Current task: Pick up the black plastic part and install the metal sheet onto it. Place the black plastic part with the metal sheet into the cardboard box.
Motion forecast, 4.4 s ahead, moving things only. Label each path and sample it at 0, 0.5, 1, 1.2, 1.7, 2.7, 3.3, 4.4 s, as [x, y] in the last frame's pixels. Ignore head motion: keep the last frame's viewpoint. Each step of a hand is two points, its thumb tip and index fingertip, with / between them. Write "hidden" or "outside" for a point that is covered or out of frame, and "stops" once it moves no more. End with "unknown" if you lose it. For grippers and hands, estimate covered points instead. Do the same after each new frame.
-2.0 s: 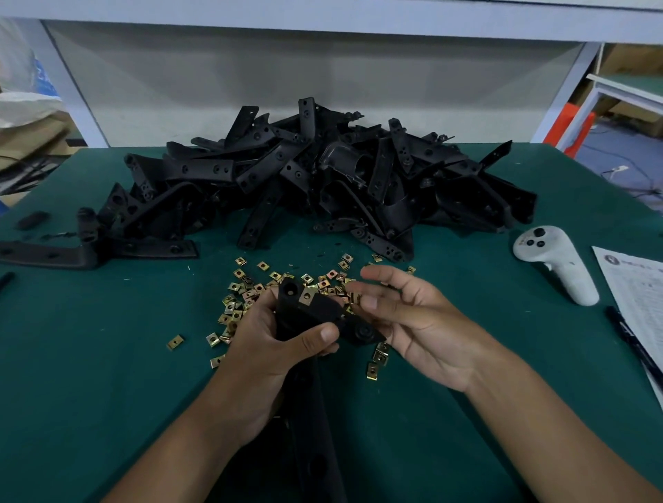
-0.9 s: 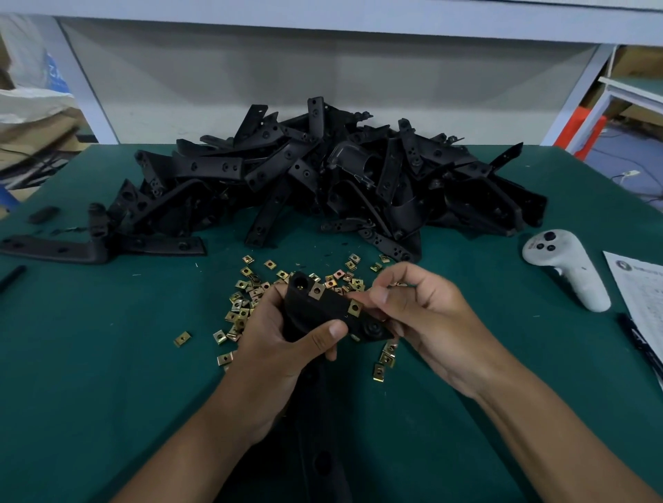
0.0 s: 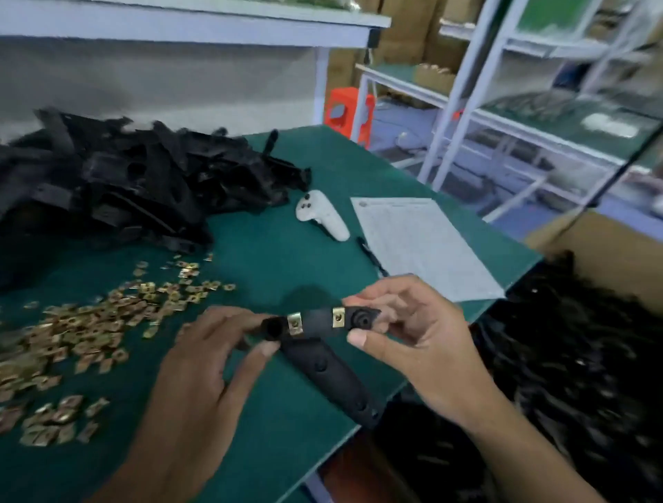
black plastic bracket: [323, 358] [601, 489] hidden hidden hidden hidden hidden hidden
black plastic bracket: [178, 233] [178, 233] [178, 233] [184, 229] [181, 230] outside [20, 357] [113, 376]
left hand: [272, 333]/[274, 336] [478, 382]/[469, 359] [18, 327]/[30, 327] outside/[13, 333] [5, 336]/[20, 332] outside [5, 327]/[8, 312] [115, 349]/[74, 335]
right hand: [346, 339]/[363, 305] [626, 420]/[630, 387] [213, 267]/[255, 287] [166, 243]/[177, 230] [179, 230]/[184, 216] [83, 269]/[72, 268] [113, 336]/[110, 319] [135, 272]/[129, 282]

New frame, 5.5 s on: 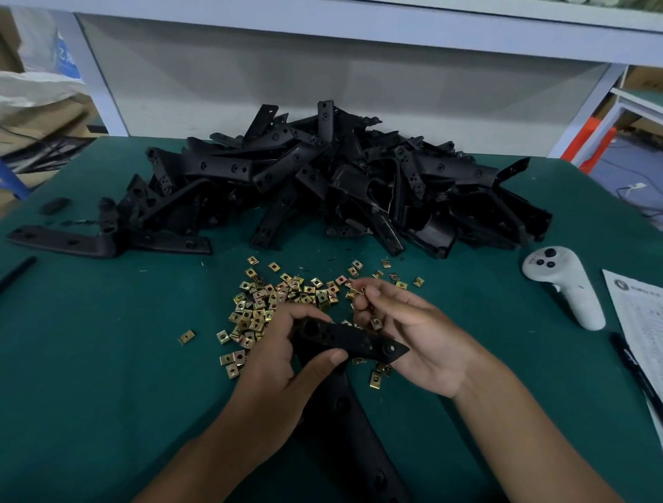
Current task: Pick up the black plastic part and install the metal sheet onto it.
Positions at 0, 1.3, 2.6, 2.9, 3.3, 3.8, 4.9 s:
black plastic bracket: [337, 384] [344, 388] [335, 383] [344, 387] [343, 385] [342, 391] [284, 366]
brass metal clip: [359, 291] [354, 313] [347, 318] [348, 323] [347, 317] [351, 327] hidden
left hand: [339, 352]/[325, 318] [338, 343]/[338, 323] [335, 342]/[331, 321] [339, 347]/[336, 323] [339, 346]/[335, 321] [341, 348]/[340, 318] [301, 294]/[301, 298]
right hand: [362, 293]/[346, 283] [353, 321]/[351, 310] [347, 309]/[348, 319] [342, 310]/[353, 332] [346, 307]/[352, 324] [350, 317]/[351, 329] [369, 297]/[347, 285]

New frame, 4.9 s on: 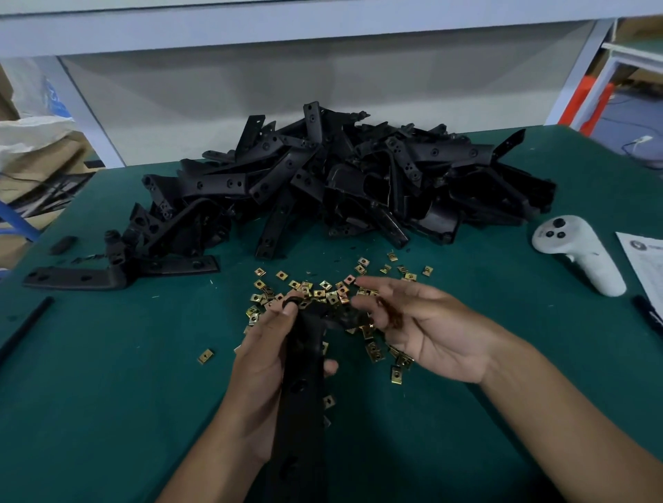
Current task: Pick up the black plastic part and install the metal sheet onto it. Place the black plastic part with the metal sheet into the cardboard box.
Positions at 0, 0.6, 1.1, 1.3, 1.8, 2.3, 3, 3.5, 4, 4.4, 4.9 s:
black plastic bracket: [302, 373] [314, 380] [315, 383] [316, 384] [317, 385] [316, 373] [538, 431] outside hidden hidden hidden
black plastic bracket: [352, 184] [352, 184] [352, 184] [352, 184] [352, 184] [352, 184] [352, 184] [352, 184] [352, 184] [352, 184] [356, 140]
brass metal clip: hidden [305, 310] [313, 313] [314, 314] [314, 314] [298, 306] [484, 357] outside hidden hidden hidden
brass metal clip: hidden [369, 304] [364, 316] [360, 318] [354, 322] [337, 317] [552, 371] hidden hidden hidden hidden
left hand: [309, 301]/[311, 304] [342, 345]/[331, 326] [353, 352]/[324, 318] [350, 353]/[323, 318] [359, 351]/[333, 317] [350, 339]/[318, 314] [496, 385]/[493, 353] outside [346, 353]/[336, 337] [296, 318]/[302, 314] [280, 313]/[290, 310]
right hand: [379, 294]/[355, 284] [374, 313]/[351, 299] [364, 311]/[355, 306] [364, 314]/[354, 312] [360, 319]/[350, 316] [370, 291]/[350, 302] [584, 402]/[567, 361] unknown

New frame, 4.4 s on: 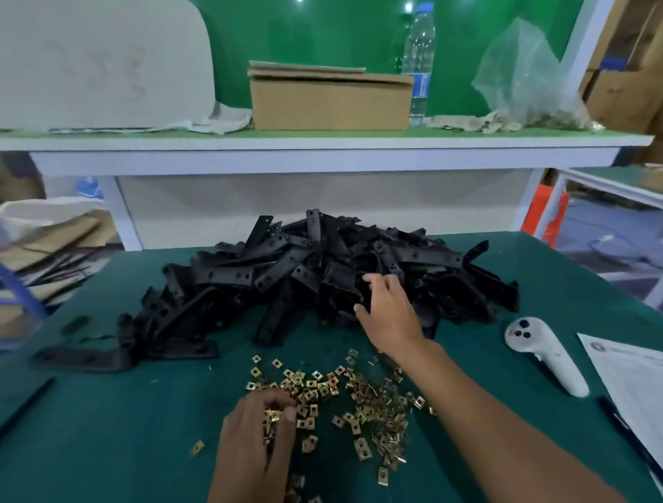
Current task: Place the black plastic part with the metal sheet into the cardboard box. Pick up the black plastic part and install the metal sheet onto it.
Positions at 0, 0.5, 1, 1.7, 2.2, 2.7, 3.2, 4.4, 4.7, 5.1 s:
black plastic bracket: [347, 280] [348, 260] [295, 461] [330, 491] [328, 486] [332, 496] [332, 494] [339, 498] stops
brass metal clip: hidden hidden hidden [362, 396] [354, 411] [339, 421] [334, 425] [322, 441] [328, 443] [322, 445]
left hand: [290, 411]/[295, 406] [276, 404]/[284, 401] [313, 415]/[299, 397] [347, 475]/[330, 429] [343, 465]/[318, 421] [347, 477]/[312, 425] [346, 474]/[327, 423] [335, 464]/[328, 428] [340, 465]/[331, 430] [345, 475]/[331, 419]
right hand: [356, 301]/[365, 276] [395, 278]/[385, 271] [338, 399]/[322, 392] [359, 399]/[345, 364] [354, 422]/[348, 392] [341, 429]/[339, 406] [340, 430]/[341, 408] [359, 434]/[351, 409] [358, 412]/[355, 410] [364, 392]/[353, 391]

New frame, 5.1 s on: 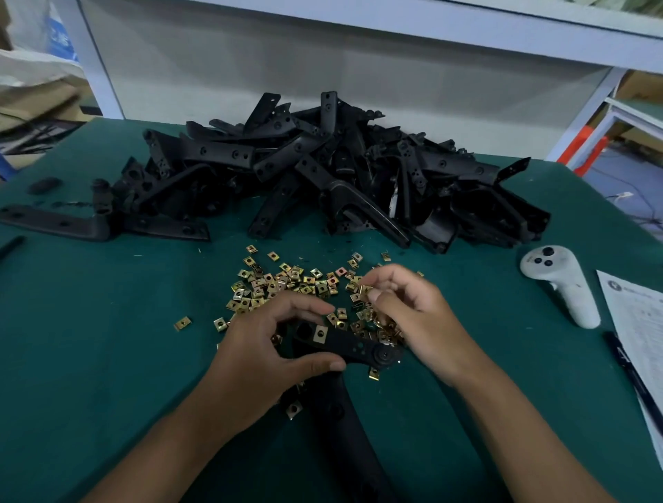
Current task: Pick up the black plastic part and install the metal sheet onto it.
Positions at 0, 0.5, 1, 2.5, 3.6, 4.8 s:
black plastic bracket: [329, 386] [326, 390] [318, 391] [322, 390] [321, 392] outside
brass metal clip: [320, 334] [317, 339] [308, 339] [302, 335] [298, 338] outside
brass metal clip: [366, 294] [363, 294] [346, 314] [343, 326] [339, 340] outside
left hand: [343, 364]/[333, 310] [341, 361]/[334, 329] [345, 367]/[334, 334] [343, 356]/[331, 331] [338, 355]/[332, 338] outside
right hand: [370, 291]/[358, 288] [366, 282]/[356, 297] [351, 310]/[343, 309] [343, 312]/[351, 325] [356, 307]/[345, 333] outside

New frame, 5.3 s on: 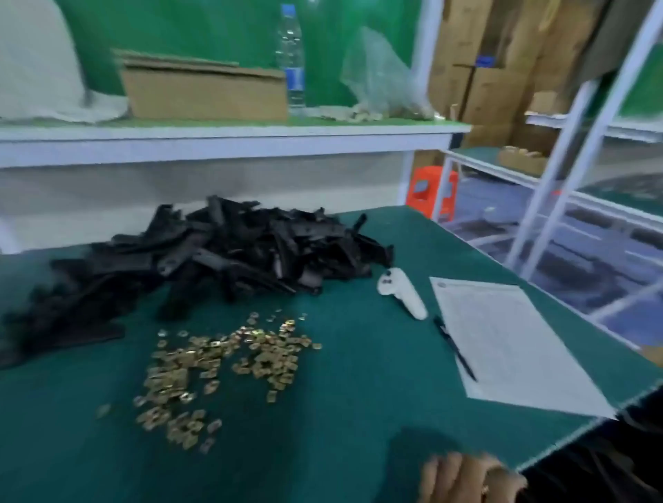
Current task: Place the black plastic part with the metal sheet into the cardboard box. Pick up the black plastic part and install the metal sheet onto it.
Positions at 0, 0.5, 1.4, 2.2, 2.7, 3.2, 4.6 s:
black plastic bracket: [247, 272] [247, 272] [219, 265] [179, 387] [195, 392] [195, 390] [196, 396]

